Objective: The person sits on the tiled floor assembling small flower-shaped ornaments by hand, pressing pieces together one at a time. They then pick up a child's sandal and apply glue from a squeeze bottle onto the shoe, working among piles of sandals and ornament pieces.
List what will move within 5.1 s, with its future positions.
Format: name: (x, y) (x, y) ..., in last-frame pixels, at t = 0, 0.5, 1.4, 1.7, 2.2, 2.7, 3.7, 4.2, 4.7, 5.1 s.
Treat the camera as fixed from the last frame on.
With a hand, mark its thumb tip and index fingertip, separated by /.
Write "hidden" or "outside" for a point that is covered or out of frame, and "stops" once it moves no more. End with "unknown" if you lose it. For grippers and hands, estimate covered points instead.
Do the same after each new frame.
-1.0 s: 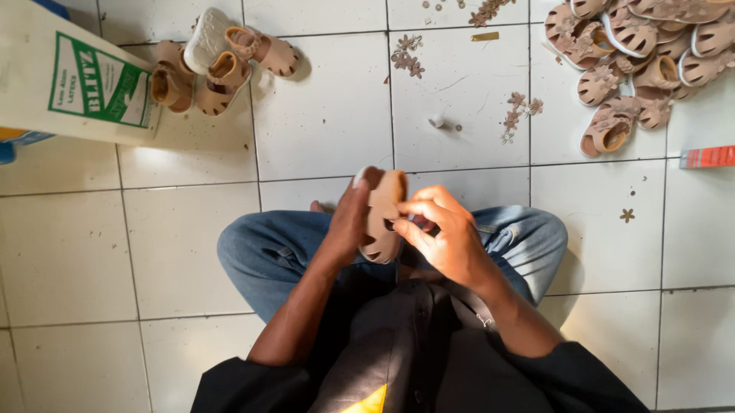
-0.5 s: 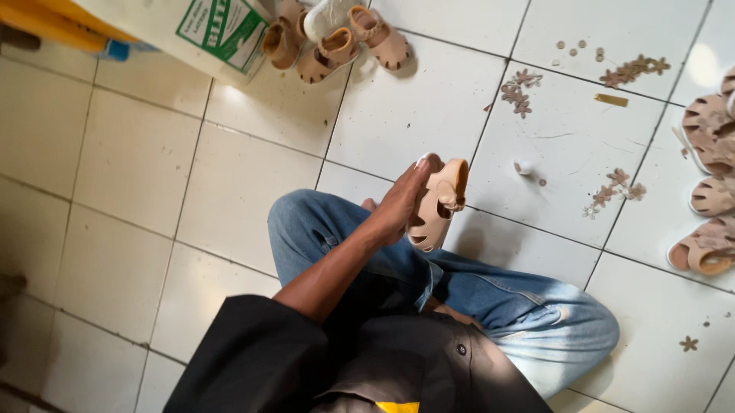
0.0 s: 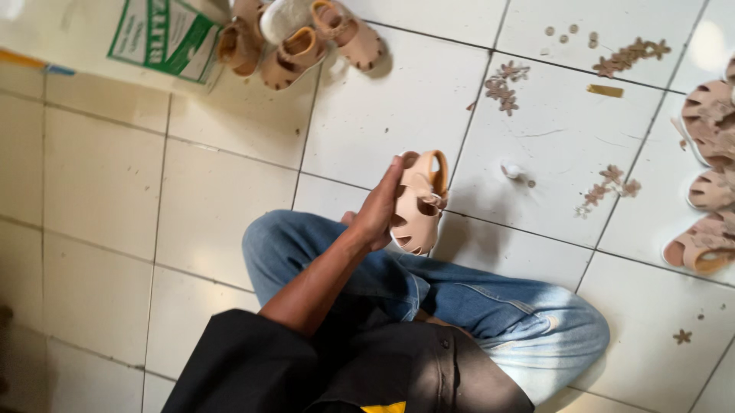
beige child's sandal with braided strap: (419, 204) (422, 198) (431, 235) (432, 220) (439, 224) (440, 225) stops
small white glue squeeze bottle: (511, 172) (513, 173) (542, 330) (530, 375) (516, 370) (515, 365) (519, 367) stops
left hand: (396, 161)/(421, 162) (392, 146)/(444, 158) (401, 195)/(460, 206) (396, 184)/(453, 189) (398, 186)/(452, 183) (399, 190)/(455, 186) (407, 193)/(461, 193) stops
right hand: (609, 293)/(695, 273) (494, 167)/(510, 163) (537, 337)/(547, 318) (532, 376)/(556, 372) (512, 370)/(536, 369) (511, 369)/(534, 366) (513, 378)/(535, 375) (510, 379)/(534, 374) (516, 370)/(539, 369) (513, 370)/(536, 369)

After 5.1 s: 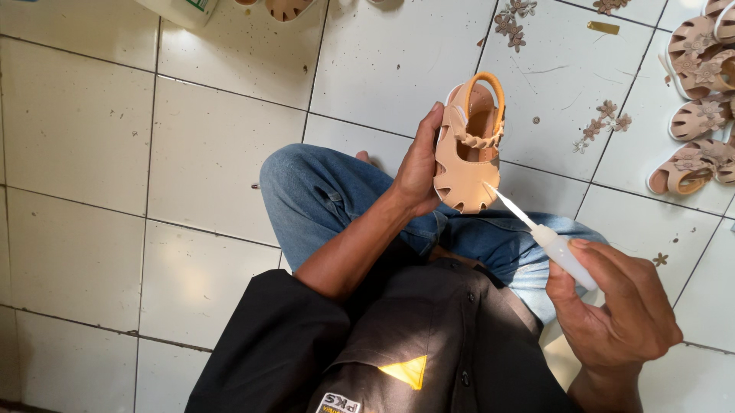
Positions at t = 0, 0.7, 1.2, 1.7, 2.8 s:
beige child's sandal with braided strap: (469, 149) (468, 152) (466, 149) (437, 90) (432, 75)
small white glue squeeze bottle: (559, 252) (553, 249) (545, 245) (530, 181) (528, 93)
left hand: (435, 109)/(481, 113) (436, 112)/(481, 117) (435, 109)/(486, 122) (411, 56)/(454, 70) (410, 40)/(449, 52)
right hand: (554, 255)/(579, 246) (550, 248)/(572, 242) (548, 244)/(571, 238) (532, 189)/(547, 171) (587, 116)/(597, 114)

